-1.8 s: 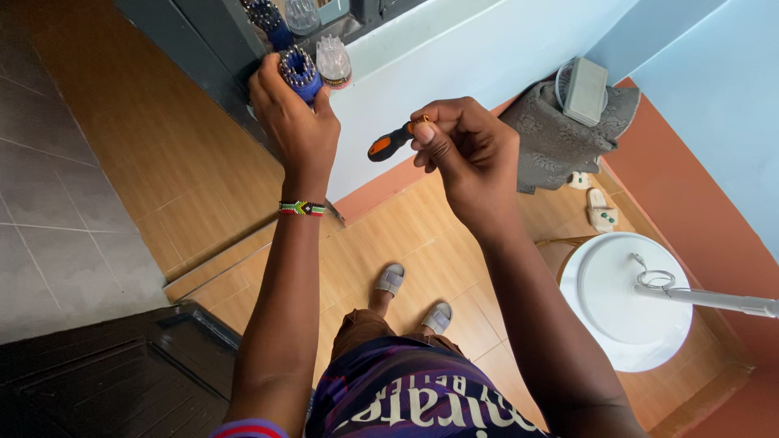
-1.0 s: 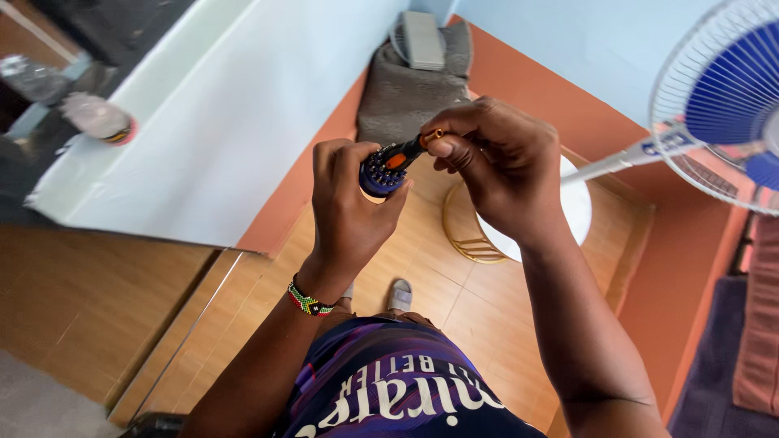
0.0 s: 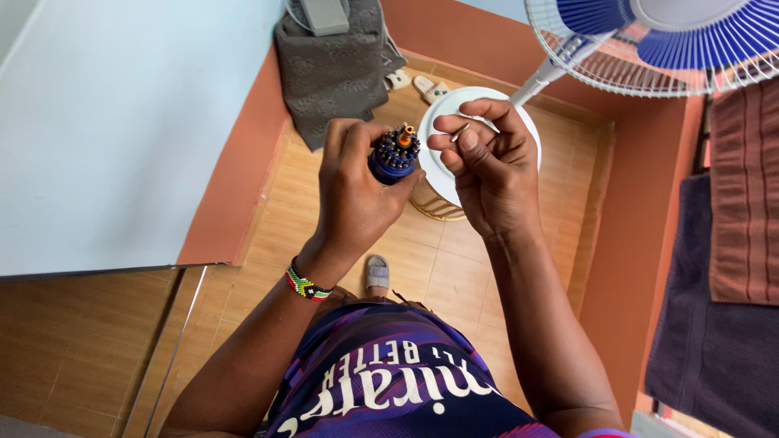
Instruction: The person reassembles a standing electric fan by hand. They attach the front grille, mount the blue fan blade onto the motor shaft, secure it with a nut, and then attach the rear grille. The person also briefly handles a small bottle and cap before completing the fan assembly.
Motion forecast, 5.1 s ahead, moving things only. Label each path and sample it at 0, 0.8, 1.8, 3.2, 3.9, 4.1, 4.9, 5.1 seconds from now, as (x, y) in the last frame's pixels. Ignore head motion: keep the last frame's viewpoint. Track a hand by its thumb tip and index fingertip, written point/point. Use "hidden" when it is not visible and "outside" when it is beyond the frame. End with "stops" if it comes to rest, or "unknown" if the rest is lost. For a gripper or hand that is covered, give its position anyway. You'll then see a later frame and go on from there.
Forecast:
blue screwdriver bit holder: (394, 157) (412, 156) (147, 302) (506, 222) (525, 233) (526, 217) (525, 206) (524, 206)
black and orange screwdriver handle: (405, 137) (427, 135) (126, 293) hidden hidden hidden hidden hidden
clear plastic cap: outside outside outside (563, 226) (577, 218) (581, 205) (588, 197) (584, 199)
left hand: (419, 168)/(390, 133) (433, 173)/(408, 133) (172, 291)/(112, 292) (525, 255)/(528, 192) (530, 268)/(559, 197) (537, 253)/(553, 178) (535, 245)/(544, 165) (536, 244)/(543, 161)
right hand: (468, 131)/(471, 116) (430, 154)/(440, 136) (95, 232)/(54, 207) (542, 251)/(564, 191) (572, 247)/(573, 191) (563, 236)/(572, 181) (566, 223)/(583, 169) (567, 226)/(579, 166)

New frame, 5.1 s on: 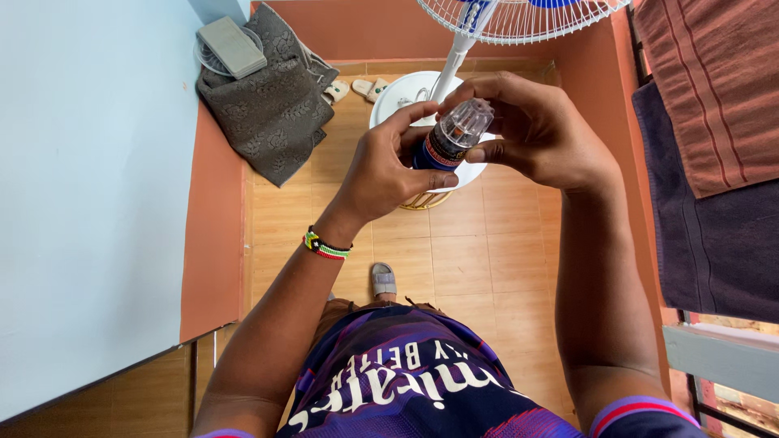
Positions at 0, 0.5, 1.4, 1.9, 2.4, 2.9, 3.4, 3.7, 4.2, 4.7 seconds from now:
blue screwdriver bit holder: (436, 155) (421, 141) (416, 164) (396, 178) (268, 220) (44, 400) outside outside hidden hidden
clear plastic cap: (463, 127) (455, 117) (430, 135) (405, 156) (267, 197) outside outside outside hidden hidden
white and blue standing fan: (470, 27) (470, 27) (470, 27) (470, 27) (470, 27) (470, 27) (470, 27) (470, 27) (470, 27) (540, 23)
left hand: (455, 185)/(437, 106) (456, 158)/(420, 92) (438, 179)/(411, 113) (416, 195)/(384, 120) (299, 203)/(244, 189) (68, 374)/(9, 396) outside (137, 308)/(91, 313) (405, 76)/outside outside
right hand: (467, 158)/(453, 98) (434, 156)/(471, 99) (435, 156)/(432, 99) (408, 179)/(400, 129) (282, 219)/(266, 162) (86, 416)/outside outside (145, 285)/(122, 237) (478, 101)/(456, 89) (560, 85)/(539, 80)

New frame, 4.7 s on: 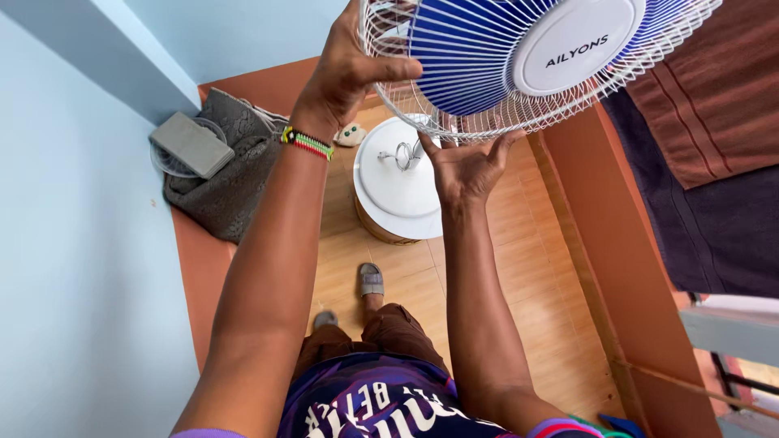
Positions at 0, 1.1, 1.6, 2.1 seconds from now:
white and blue standing fan: (487, 79) (524, 18) outside outside
left hand: (416, 74)/(412, 0) (551, 123)/(541, 59) outside outside
right hand: (521, 133)/(501, 118) (462, 129)/(474, 118) (509, 3)/outside (507, 9)/outside

